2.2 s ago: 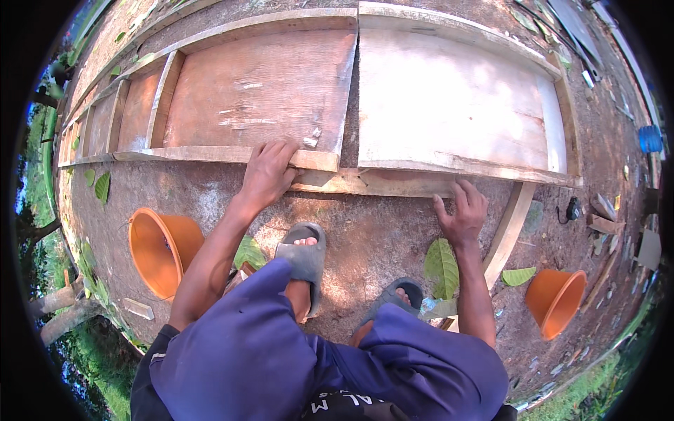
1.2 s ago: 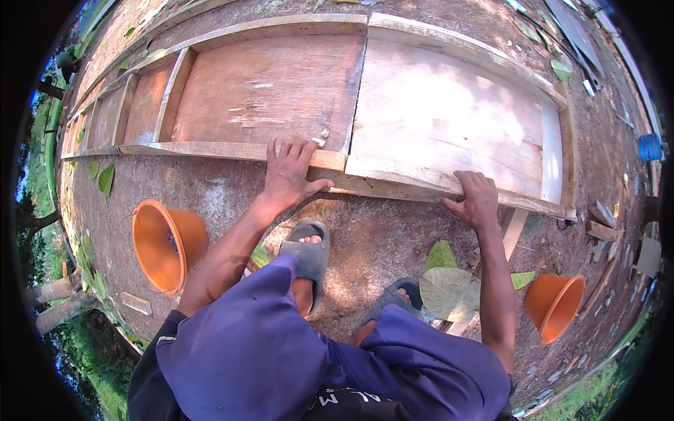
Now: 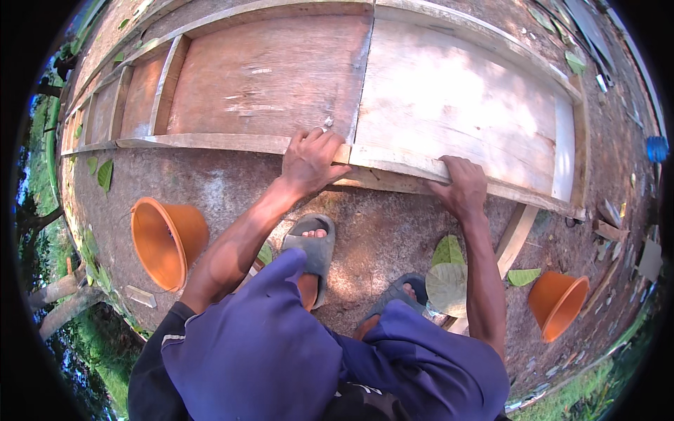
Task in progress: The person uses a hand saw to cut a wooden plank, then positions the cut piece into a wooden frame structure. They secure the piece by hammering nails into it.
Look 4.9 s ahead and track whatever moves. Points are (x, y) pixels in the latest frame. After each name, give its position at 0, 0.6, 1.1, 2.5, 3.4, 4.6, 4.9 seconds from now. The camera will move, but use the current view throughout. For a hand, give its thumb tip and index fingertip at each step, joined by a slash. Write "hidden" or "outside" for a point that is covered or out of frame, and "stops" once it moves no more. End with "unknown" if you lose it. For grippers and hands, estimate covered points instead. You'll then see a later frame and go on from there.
reddish-brown wooden batten: hidden hidden hidden (209, 306) (230, 290) (366, 102) (396, 50)
left hand: (347, 170)/(340, 143) (348, 174)/(338, 144) (331, 108)/(325, 95) (251, 187)/(245, 177) (244, 297)/(220, 281) (360, 103)/(363, 102) (374, 72)/(400, 63)
right hand: (427, 183)/(444, 162) (423, 186)/(440, 165) (421, 180)/(444, 160) (436, 170)/(450, 149) (438, 168)/(450, 149) (427, 182)/(444, 161) (432, 144)/(441, 126)

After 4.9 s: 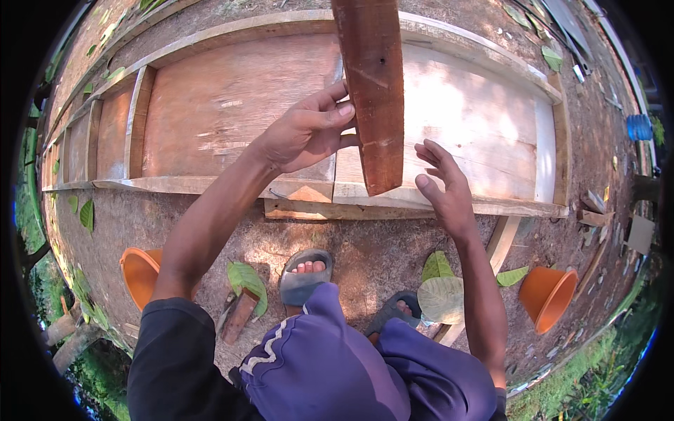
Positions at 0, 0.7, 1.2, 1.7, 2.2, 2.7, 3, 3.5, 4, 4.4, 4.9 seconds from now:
pale plywood panel with wooden frame: (455, 114) (455, 114) (455, 114) (455, 114) (455, 114) (434, 138) (425, 139) (446, 127) (441, 127) (442, 128) (448, 125)
reddish-brown wooden batten: (374, 89) (333, 169) (338, 171) (336, 173) (361, 176) (385, 183) (384, 179) (373, 181) (353, 174) (361, 172) (361, 176)
left hand: (351, 112)/(376, 93) (282, 171)/(286, 151) (279, 183)/(273, 165) (287, 187)/(278, 160) (317, 183)/(307, 154) (346, 159)/(324, 151) (319, 194)/(329, 148) (327, 185)/(309, 144) (306, 187)/(291, 159) (309, 190)/(296, 163) (318, 184)/(300, 160)
right hand: (414, 176)/(420, 150) (401, 185)/(397, 168) (404, 189)/(412, 172) (392, 203)/(408, 167) (412, 215)/(432, 162) (435, 197)/(455, 169) (433, 197)/(451, 175) (433, 206)/(454, 185) (435, 215)/(448, 189) (432, 214)/(446, 192) (432, 206)/(449, 186)

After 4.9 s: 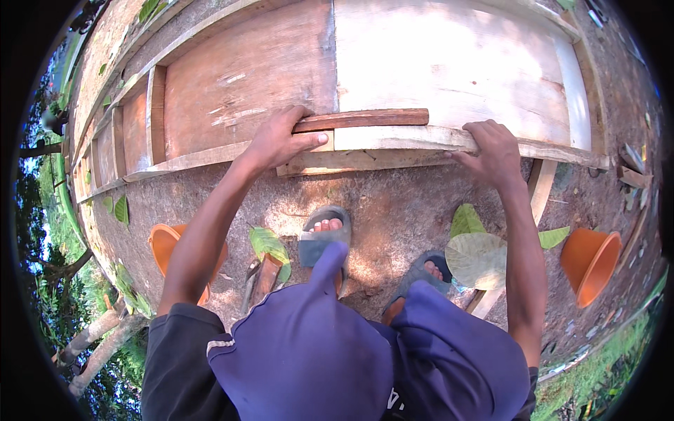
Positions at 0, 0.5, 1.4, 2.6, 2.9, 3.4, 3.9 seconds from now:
pale plywood panel with wooden frame: (459, 65) (463, 76) (491, 86) stops
reddish-brown wooden batten: (360, 119) (359, 117) (377, 99) (380, 99) (381, 102) (379, 102) (357, 92)
large pale dry leaf: (476, 261) (476, 261) (476, 261) (475, 285) (479, 284) (484, 284) (488, 279)
left hand: (325, 137)/(309, 118) (322, 134)/(306, 108) (347, 137)/(352, 92) (365, 105)/(352, 76) (377, 94)/(372, 69) (374, 91)/(369, 72) (334, 84)/(324, 61)
right hand: (454, 152)/(469, 129) (447, 151)/(465, 127) (451, 159)/(458, 150) (502, 241)/(521, 240) (502, 242)/(520, 241) (508, 243)/(519, 244) (506, 279)/(509, 270)

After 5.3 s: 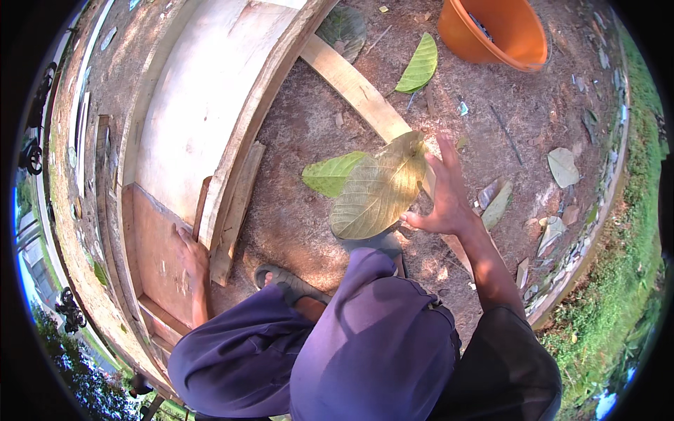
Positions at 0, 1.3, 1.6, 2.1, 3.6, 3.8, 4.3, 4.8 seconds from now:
pale plywood panel with wooden frame: (205, 100) (205, 100) (205, 100) (205, 100) (189, 161) (193, 142) (200, 105) (206, 121)
reddish-brown wooden batten: (201, 206) (206, 210) (206, 207) (202, 210) (201, 208) (201, 209) (199, 231) (199, 231)
large pale dry leaf: (379, 189) (356, 190) (544, 105) (525, 214) (525, 214) (525, 214) (525, 214) hidden
left hand: (184, 231)/(176, 225) (185, 231)/(177, 225) (183, 230)/(177, 223) (178, 235)/(173, 229) (215, 254)/(191, 238) (220, 246)/(188, 236) (175, 227)/(172, 222) (175, 178)/(157, 168)
right hand: (410, 199)/(420, 153) (385, 156)/(391, 149) (544, 104)/(540, 100) (421, 163)/(426, 154) (241, 131)/(266, 125) (240, 131)/(260, 126) (253, 118)/(276, 112) (267, 111)/(283, 102)

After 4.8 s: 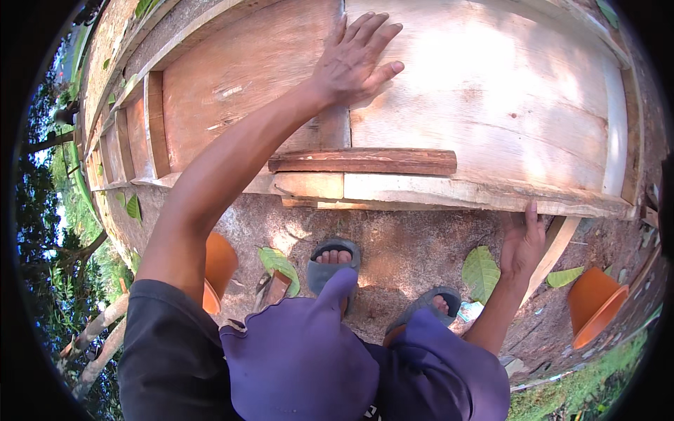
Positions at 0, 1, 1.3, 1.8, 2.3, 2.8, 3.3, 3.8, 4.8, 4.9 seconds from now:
pale plywood panel with wooden frame: (490, 95) (474, 125) (490, 96) (482, 77) stops
reddish-brown wooden batten: (363, 161) (363, 161) (363, 161) (359, 162) (355, 162) (354, 160) (353, 159) (345, 160) stops
left hand: (399, 67)/(393, 26) (407, 80)/(398, 34) (399, 69)/(391, 32) (304, 163)/(301, 129) (304, 184)/(293, 155) (305, 181)/(294, 144) (306, 180)/(293, 142) (261, 164)/(259, 142) (206, 266)/(204, 266) (214, 257)/(211, 259)
right hand: (533, 200)/(531, 193) (543, 219)/(536, 206) (534, 202)/(527, 200) (469, 193)/(500, 158) (429, 180)/(449, 152) (415, 177)/(444, 131) (414, 180)/(443, 136) (456, 171)/(482, 130) (475, 160)/(494, 125) (477, 160)/(498, 124)

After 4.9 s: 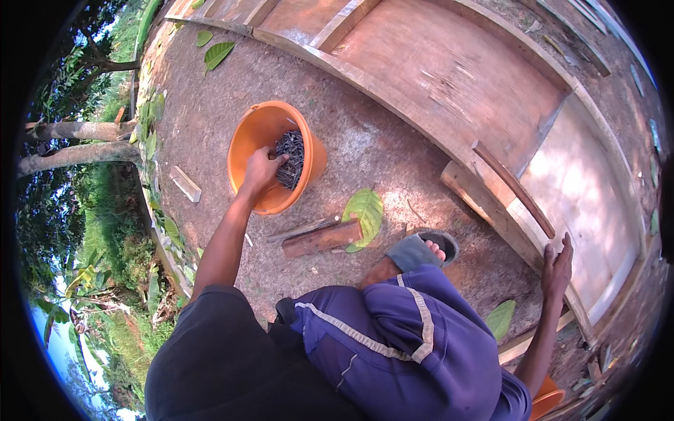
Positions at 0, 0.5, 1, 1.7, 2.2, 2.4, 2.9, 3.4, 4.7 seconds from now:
hatchet with wooden handle: (303, 228) (303, 228) (303, 228) (312, 226) (320, 228) (377, 225) (584, 218) (570, 208) (516, 239)
small metal nail: hidden (272, 153) (262, 141) hidden hidden hidden hidden (518, 133) (493, 145)
left hand: (281, 158)/(273, 158) (278, 150)/(277, 156) (246, 139)/(250, 136) (304, 233)/(300, 221) (315, 233)/(310, 227) (376, 229)/(372, 229) (547, 213)/(556, 203) (521, 137)/(520, 143) (497, 145)/(489, 155)
right hand: (550, 244)/(567, 234) (550, 244)/(564, 234) (549, 244)/(563, 234) (547, 244)/(561, 234) (527, 266)/(552, 253) (487, 287)/(510, 266) (564, 267)/(569, 258) (579, 235)/(570, 262) (534, 255)/(542, 248)

